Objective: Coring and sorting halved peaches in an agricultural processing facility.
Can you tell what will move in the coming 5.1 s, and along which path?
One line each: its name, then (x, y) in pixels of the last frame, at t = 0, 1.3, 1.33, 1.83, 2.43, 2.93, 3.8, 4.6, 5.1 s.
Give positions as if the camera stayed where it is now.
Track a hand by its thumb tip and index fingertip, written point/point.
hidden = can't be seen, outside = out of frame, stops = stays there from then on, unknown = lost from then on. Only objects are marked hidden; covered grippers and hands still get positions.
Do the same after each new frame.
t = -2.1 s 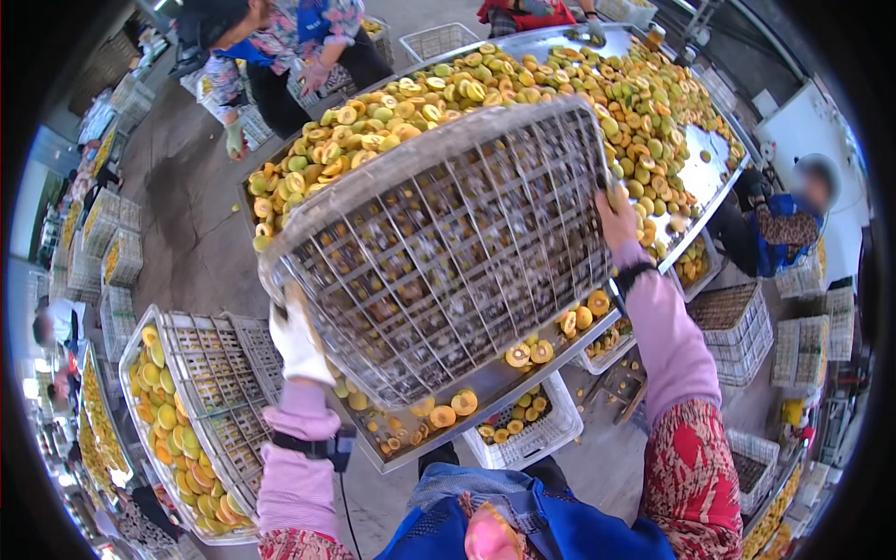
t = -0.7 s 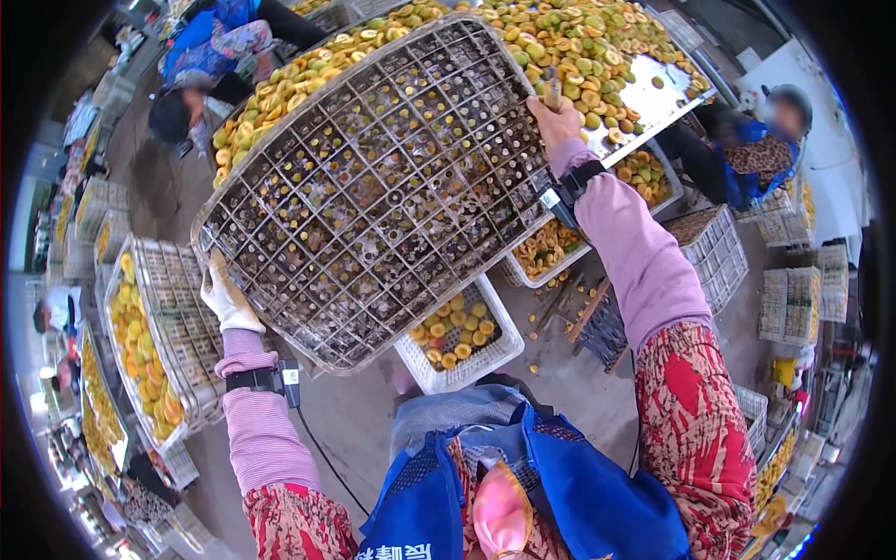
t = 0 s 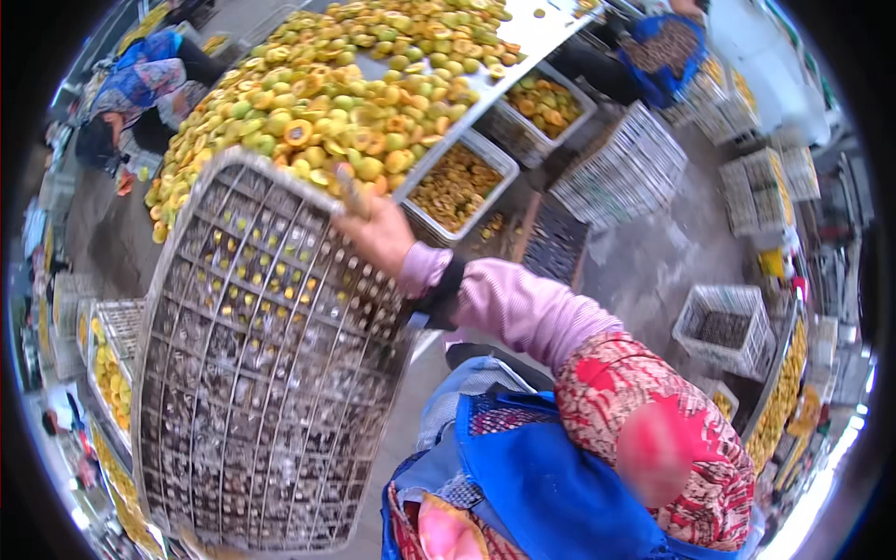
grey plastic crate: (266, 357) (716, 266) (710, 262) (692, 283) (675, 248) (675, 248) hidden hidden hidden
wooden-handled coring knife: (349, 189) (697, 393) (698, 392) (684, 346) hidden hidden (526, 105) (403, 114) (478, 130)
left hand: (182, 512)/(170, 490) (707, 300)/(699, 294) (706, 299)/(698, 293) (697, 323)/(696, 317) (538, 382)/(521, 384) (474, 342)/(469, 352) (323, 217)/(308, 213) (342, 157)/(328, 158) (412, 152)/(398, 141)
right hand: (345, 217)/(352, 206) (699, 378)/(694, 376) (700, 378)/(694, 376) (692, 336)/(687, 333) (650, 353)/(648, 349) (629, 274)/(625, 268) (539, 119)/(528, 119) (405, 111)/(394, 108) (516, 232)/(513, 233)

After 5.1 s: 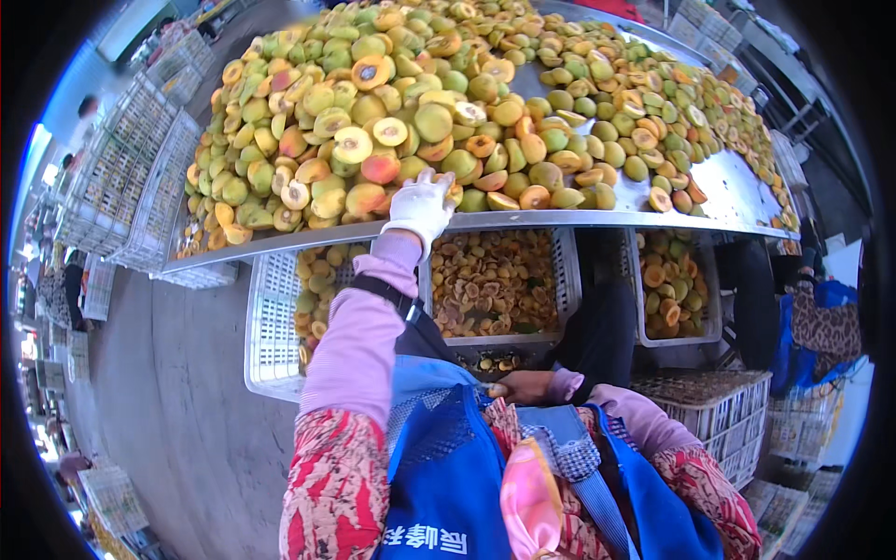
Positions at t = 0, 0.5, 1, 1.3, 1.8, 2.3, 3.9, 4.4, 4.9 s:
wooden-handled coring knife: (557, 237) (628, 352) (492, 251) (485, 278) (481, 276) (479, 285) (496, 304) (492, 279) (470, 286)
peach half: hidden (423, 174) (468, 259) (469, 263) (467, 261) (468, 265) (489, 278) hidden hidden
peach half: (351, 144) (351, 144) (351, 144) (351, 144) (351, 144) (351, 144) (351, 144) (351, 144) (448, 264)
left hand: (452, 200)/(448, 172) (426, 187)/(420, 166) (444, 246)/(461, 233) (467, 261)/(465, 243) (440, 239)/(467, 242) (454, 239)/(465, 244) (470, 244)/(482, 254) (366, 210)/(357, 179) (418, 244)/(437, 238)
right hand: (497, 402)/(496, 399) (615, 340)/(602, 338) (482, 264)/(485, 257) (484, 293)/(493, 281) (479, 294)/(490, 282) (478, 307)/(480, 297) (508, 331)/(506, 324) (486, 298)/(494, 286) (463, 306)/(468, 295)

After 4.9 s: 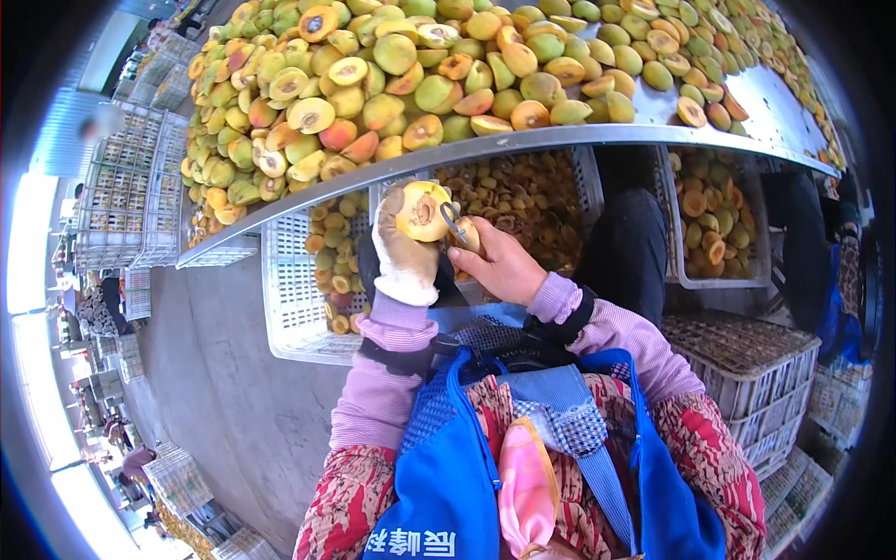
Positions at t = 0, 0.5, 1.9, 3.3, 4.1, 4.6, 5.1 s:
wooden-handled coring knife: (461, 230) (466, 224) (466, 226) (489, 264) (505, 263) (498, 258) (487, 228)
peach half: (423, 210) (448, 210) (452, 208) (463, 233) (486, 235) (485, 229) hidden
left hand: (392, 191)/(416, 180) (410, 188)/(439, 184) (424, 189)/(435, 187) (473, 216)/(475, 209) (500, 229)/(504, 219) (473, 195)/(493, 200) (305, 159)/(281, 150)
right hand: (452, 254)/(462, 240) (464, 245)/(479, 226) (473, 252)/(473, 233) (483, 293)/(486, 290) (503, 292)/(500, 284) (508, 286)/(511, 276) (488, 248)/(491, 235)

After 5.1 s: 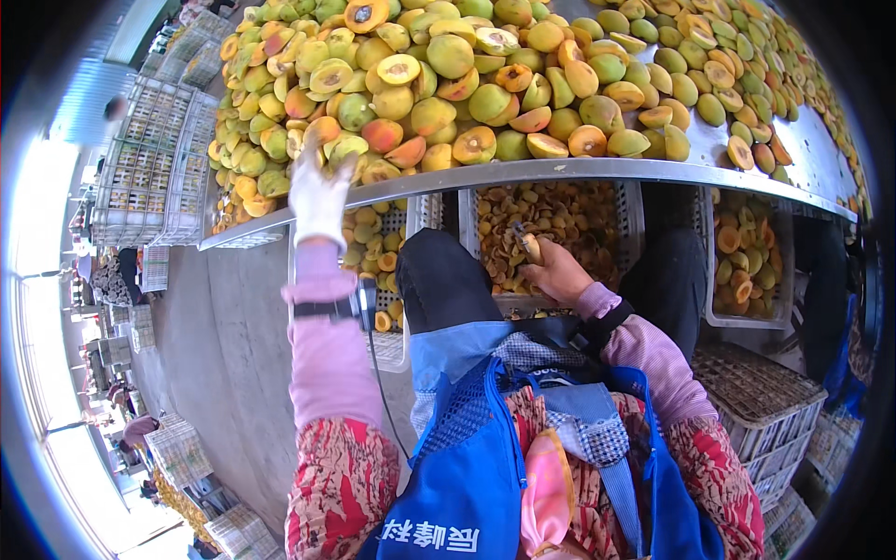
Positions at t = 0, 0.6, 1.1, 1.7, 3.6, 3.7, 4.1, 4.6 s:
wooden-handled coring knife: (528, 244) (533, 238) (531, 199) (516, 244) (521, 269) (519, 270) (517, 261) (557, 271)
peach half: (346, 148) (384, 132) (502, 217) (498, 226) (506, 257) (506, 258) (513, 241) (549, 250)
left hand: (346, 155)/(320, 143) (391, 130)/(366, 111) (499, 221)/(497, 208) (478, 206)/(494, 198) (493, 222)/(515, 226) (498, 222)/(519, 227) (500, 217)/(510, 215) (557, 236)/(560, 232)
right hand: (527, 265)/(530, 251) (517, 257)/(523, 253) (527, 220)/(541, 201) (515, 272)/(520, 243) (525, 303)/(518, 293) (527, 304)/(520, 295) (515, 290)/(521, 273) (549, 302)/(546, 302)

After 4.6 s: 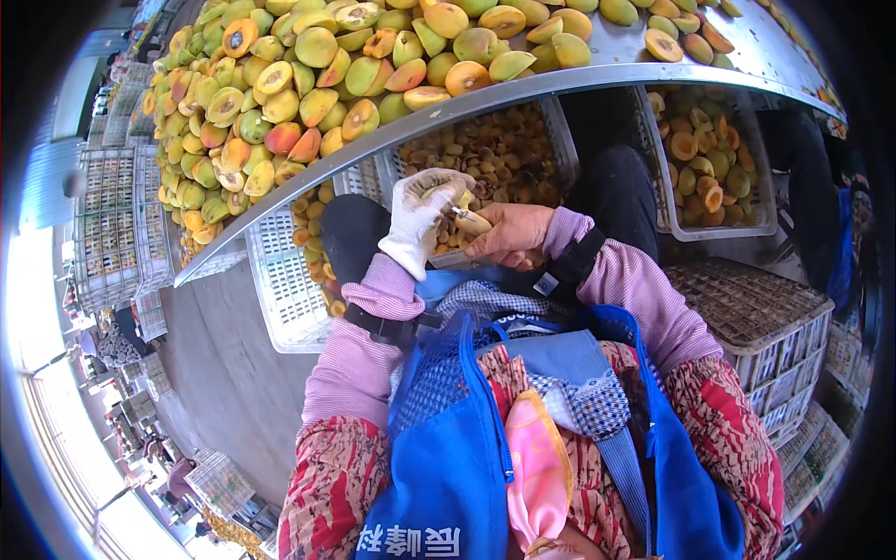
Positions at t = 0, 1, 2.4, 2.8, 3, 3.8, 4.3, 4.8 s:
wooden-handled coring knife: (470, 221) (503, 169) (451, 183) (437, 203) (439, 205) (443, 217) (440, 228) (441, 219)
peach half: (456, 202) (328, 207) hidden hidden hidden hidden hidden hidden
peach half: (259, 178) (259, 178) (416, 191) (419, 195) (419, 196) (427, 204) (422, 214) (423, 204)
left hand: (458, 186)/(464, 180) (311, 192)/(301, 177) (384, 178)/(408, 167) (386, 173)/(405, 170) (390, 171)/(409, 170) (411, 181)/(418, 176) (404, 184)/(418, 183) (397, 178)/(413, 174)
right hand: (467, 255)/(467, 255) (494, 189)/(505, 189) (444, 207)/(453, 192) (440, 227)/(449, 204) (442, 234)/(443, 212) (446, 250)/(442, 248) (447, 257)/(446, 250) (444, 251)/(441, 237)

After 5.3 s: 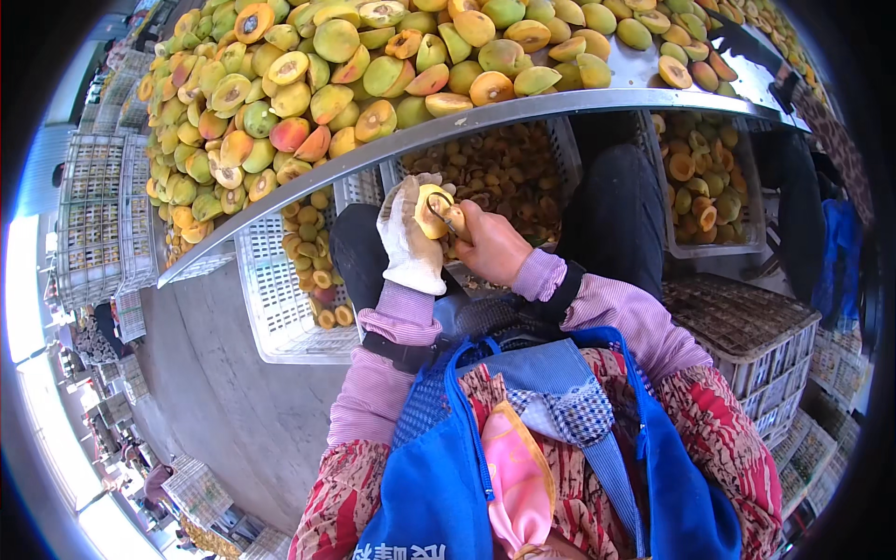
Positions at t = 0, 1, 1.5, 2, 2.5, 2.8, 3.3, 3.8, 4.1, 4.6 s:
wooden-handled coring knife: (451, 217) (454, 235) (452, 240) (462, 250) (458, 230) (457, 211) (444, 207) (487, 206) (515, 177) (467, 216)
peach half: (433, 210) (443, 219) (445, 222) (448, 217) (445, 216) (442, 203) (427, 198) (338, 223) hidden hidden
left hand: (405, 181)/(424, 179) (431, 192)/(437, 191) (431, 194)/(440, 194) (433, 193)/(440, 191) (423, 190)/(429, 191) (412, 181)/(424, 179) (410, 182)/(419, 179) (331, 213)/(310, 201) (262, 182)/(248, 181) (309, 160)/(296, 145)
right hand: (459, 244)/(464, 221) (461, 267)/(453, 259) (457, 257)/(456, 247) (455, 275)/(457, 271) (469, 250)/(472, 238) (474, 227)/(474, 212) (438, 228)/(440, 197) (467, 221)/(470, 223) (494, 161)/(495, 162) (448, 218)/(448, 226)

